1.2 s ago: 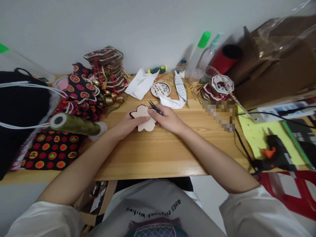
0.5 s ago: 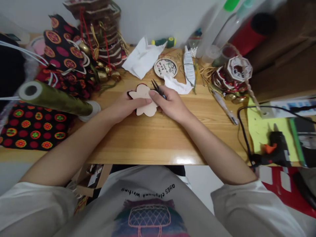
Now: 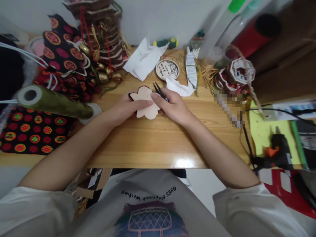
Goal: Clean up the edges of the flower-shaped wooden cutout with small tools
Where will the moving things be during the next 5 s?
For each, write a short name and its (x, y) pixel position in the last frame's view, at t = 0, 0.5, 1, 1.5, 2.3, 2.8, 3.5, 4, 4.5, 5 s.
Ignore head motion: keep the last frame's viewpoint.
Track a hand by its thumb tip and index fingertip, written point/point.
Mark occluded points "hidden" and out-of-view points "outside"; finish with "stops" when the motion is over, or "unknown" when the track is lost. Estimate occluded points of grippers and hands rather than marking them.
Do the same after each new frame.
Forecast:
left hand: (153, 103)/(152, 100) (153, 101)/(154, 99) (153, 101)/(155, 99) (155, 105)/(153, 104) (155, 105)/(152, 104) (155, 106)/(151, 105) (156, 109)/(150, 110) (156, 107)/(152, 106) (156, 107)/(152, 106) (154, 102)/(152, 101)
right hand: (150, 93)/(161, 104) (153, 93)/(159, 101) (153, 93)/(158, 102) (152, 94)/(158, 103) (152, 94)/(161, 104) (151, 95)/(161, 104) (151, 94)/(159, 104) (152, 94)/(160, 104) (151, 94)/(154, 103) (153, 90)/(159, 103)

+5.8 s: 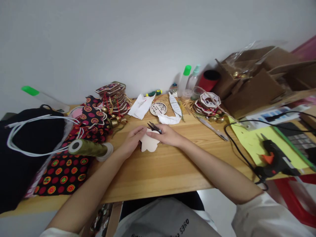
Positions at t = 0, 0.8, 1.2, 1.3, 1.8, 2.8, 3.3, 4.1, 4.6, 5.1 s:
blue-handled thread snips: (157, 129) (156, 128) (156, 128) (156, 128) (155, 128) (154, 129) (153, 129) (153, 130) (158, 127) (164, 127)
left hand: (148, 129)/(149, 132) (148, 130)/(149, 131) (152, 133)/(151, 132) (153, 133)/(151, 133) (153, 133)/(151, 134) (152, 134)/(152, 135) (153, 134)/(152, 135) (151, 134)/(152, 135) (147, 128)/(148, 130) (145, 125)/(148, 126)
right hand: (147, 134)/(152, 137) (149, 129)/(153, 136) (149, 130)/(152, 136) (149, 130)/(151, 136) (149, 130)/(153, 136) (149, 131)/(152, 137) (149, 131)/(154, 137) (149, 132)/(155, 138) (150, 127)/(155, 134) (153, 125)/(162, 131)

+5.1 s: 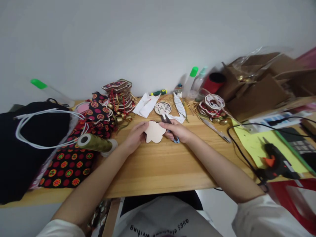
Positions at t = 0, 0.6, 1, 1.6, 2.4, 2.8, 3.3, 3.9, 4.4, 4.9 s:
flower-shaped wooden cutout: (155, 132) (156, 129) (155, 127) (156, 127) (155, 127) (155, 127) (157, 128) (157, 127) (159, 126) (159, 130)
blue-handled thread snips: (169, 126) (172, 124) (171, 124) (171, 124) (171, 123) (170, 123) (171, 124) (171, 124) (172, 126) (173, 140)
left hand: (151, 124)/(153, 124) (152, 123)/(152, 130) (151, 122)/(151, 130) (155, 128)/(152, 128) (154, 128)/(152, 129) (155, 128)/(152, 130) (155, 129)/(152, 130) (155, 128)/(152, 131) (161, 137)/(157, 133) (162, 139)/(158, 133)
right hand: (159, 124)/(167, 130) (163, 117)/(171, 127) (163, 118)/(169, 125) (165, 121)/(169, 126) (162, 131)/(168, 128) (164, 128)/(167, 126) (167, 131)/(167, 127) (163, 126)/(167, 127) (162, 124)/(164, 125) (156, 132)/(154, 129)

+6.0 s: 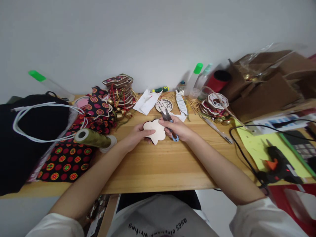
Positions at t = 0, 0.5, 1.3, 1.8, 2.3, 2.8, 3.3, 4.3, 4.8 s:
right hand: (158, 121)/(161, 123) (158, 121)/(161, 124) (154, 124)/(157, 129) stops

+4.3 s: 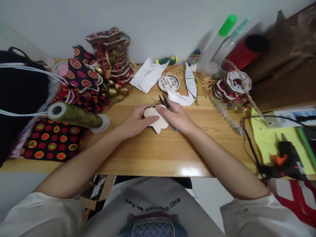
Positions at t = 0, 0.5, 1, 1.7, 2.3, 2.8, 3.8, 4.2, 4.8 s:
left hand: (160, 118)/(159, 114) (159, 118)/(157, 113) (159, 117)/(157, 112) (156, 108)/(155, 109) (156, 110)/(155, 109) (156, 111)/(155, 109) (158, 111)/(154, 113) (159, 111)/(154, 114) (160, 112)/(155, 116)
right hand: (156, 106)/(156, 111) (156, 106)/(157, 110) (155, 105)/(156, 110) (160, 101)/(159, 102) (161, 101)/(163, 105) (161, 101)/(162, 105) (155, 108)/(158, 113) stops

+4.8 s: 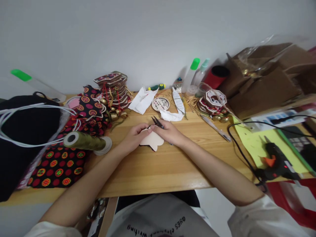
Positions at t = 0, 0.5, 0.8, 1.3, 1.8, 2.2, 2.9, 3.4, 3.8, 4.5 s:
left hand: (154, 130)/(151, 133) (156, 134)/(155, 136) (156, 134)/(154, 135) (152, 128)/(149, 130) (152, 129)/(149, 130) (152, 129)/(150, 130) (156, 134)/(155, 134) stops

